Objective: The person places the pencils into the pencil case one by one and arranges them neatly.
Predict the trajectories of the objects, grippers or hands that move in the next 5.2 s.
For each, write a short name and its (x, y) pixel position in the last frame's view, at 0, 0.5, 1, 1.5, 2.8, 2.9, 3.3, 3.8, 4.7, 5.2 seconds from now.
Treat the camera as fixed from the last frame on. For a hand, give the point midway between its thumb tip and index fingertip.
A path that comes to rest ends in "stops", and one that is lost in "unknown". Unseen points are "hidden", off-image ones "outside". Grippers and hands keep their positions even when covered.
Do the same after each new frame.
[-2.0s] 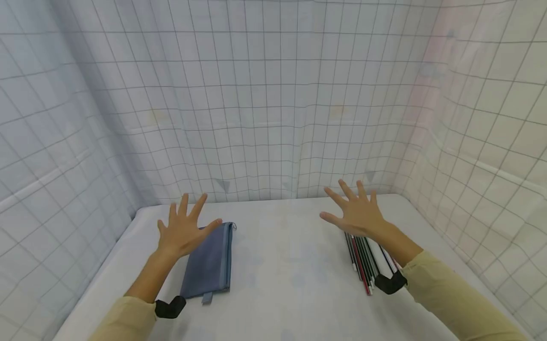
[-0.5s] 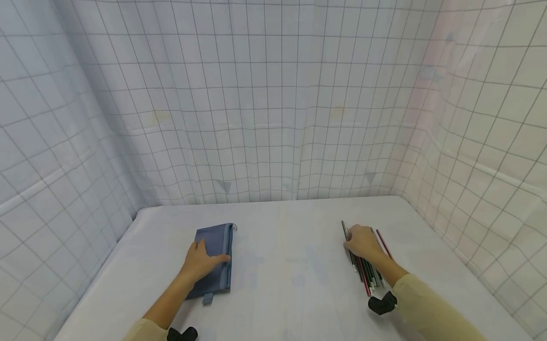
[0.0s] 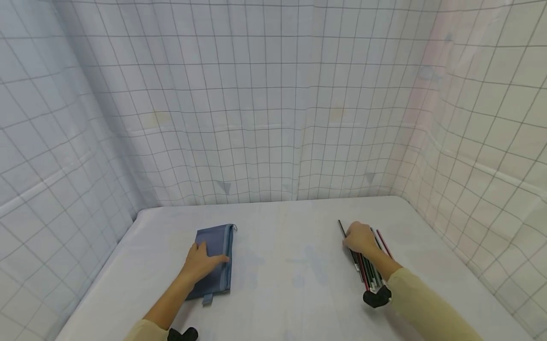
dark green pencil: (348, 245) (343, 240) (335, 239) (325, 240) (275, 249) (272, 250) (254, 255) (237, 258) (223, 258) (212, 259)
right hand: (339, 242) (332, 232) (325, 229) (314, 231) (265, 240) (261, 241) (243, 246) (225, 246) (216, 245) (214, 244)

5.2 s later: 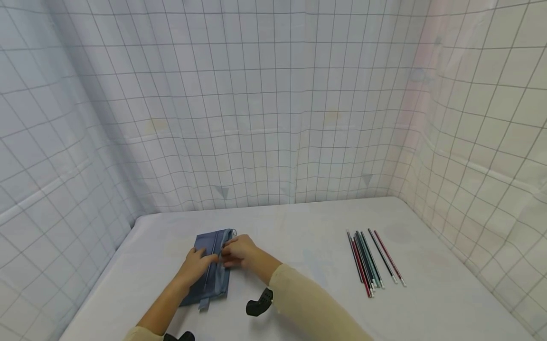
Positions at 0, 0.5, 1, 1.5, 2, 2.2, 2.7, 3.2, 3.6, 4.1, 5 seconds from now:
right hand: (213, 249) (224, 245) (240, 240) (257, 236) (276, 232) (284, 231) (308, 230) (319, 231) (330, 231) (341, 238) (339, 241)

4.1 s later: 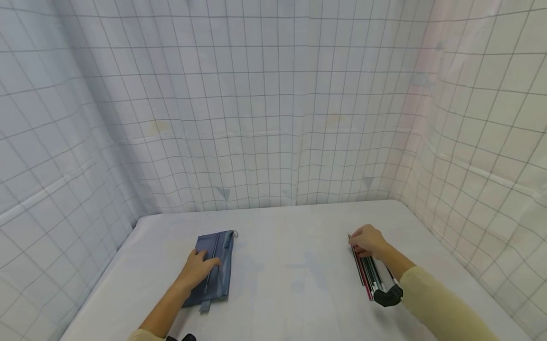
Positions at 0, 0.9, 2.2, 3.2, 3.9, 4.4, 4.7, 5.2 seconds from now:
dark striped pencil: (356, 260) (354, 256) (324, 249) (289, 252) (265, 258) (246, 262) (239, 264) (230, 265)
right hand: (342, 240) (340, 243) (310, 233) (275, 236) (251, 243) (233, 248) (226, 249) (221, 245)

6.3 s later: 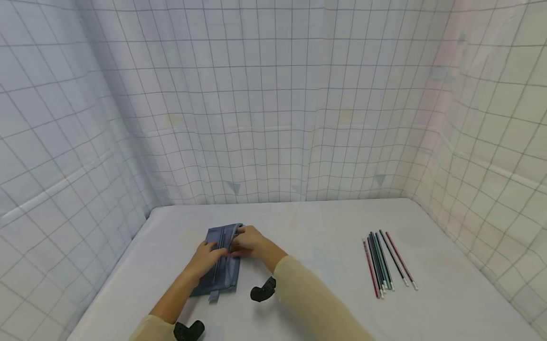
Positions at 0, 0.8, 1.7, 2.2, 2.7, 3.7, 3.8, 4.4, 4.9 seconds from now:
right hand: (226, 236) (237, 235) (266, 228) (279, 226) (299, 226) (337, 228) (340, 228) (355, 237) (354, 245)

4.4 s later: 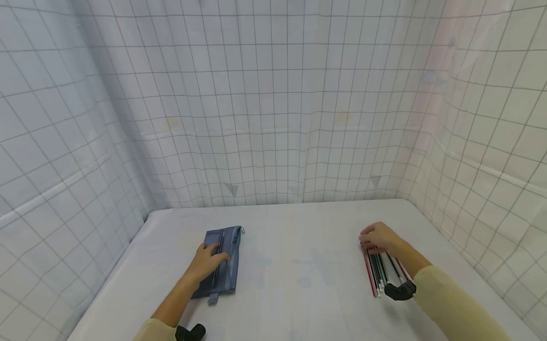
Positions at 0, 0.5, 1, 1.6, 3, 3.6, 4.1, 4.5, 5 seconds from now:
red pencil: (368, 268) (368, 268) (369, 267) (364, 259) (311, 253) (277, 253) (271, 255) (265, 257) (253, 258)
right hand: (352, 236) (351, 245) (350, 242) (345, 232) (296, 228) (263, 228) (256, 229) (251, 231) (240, 233)

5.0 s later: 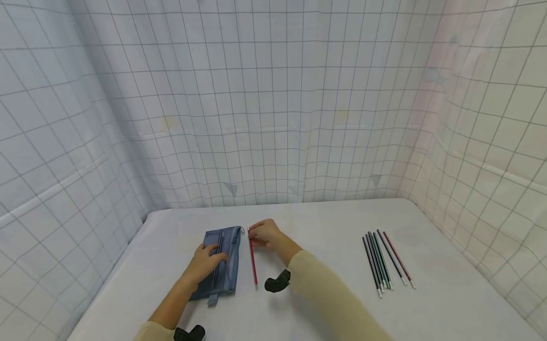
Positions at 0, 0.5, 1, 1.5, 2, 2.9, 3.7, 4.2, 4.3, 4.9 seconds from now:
red pencil: (253, 259) (244, 260) (235, 262) (228, 261) (222, 262) stops
right hand: (240, 233) (233, 235) (228, 233) (224, 234) (227, 235) (242, 229) (264, 225) (276, 224) (279, 223) (301, 222)

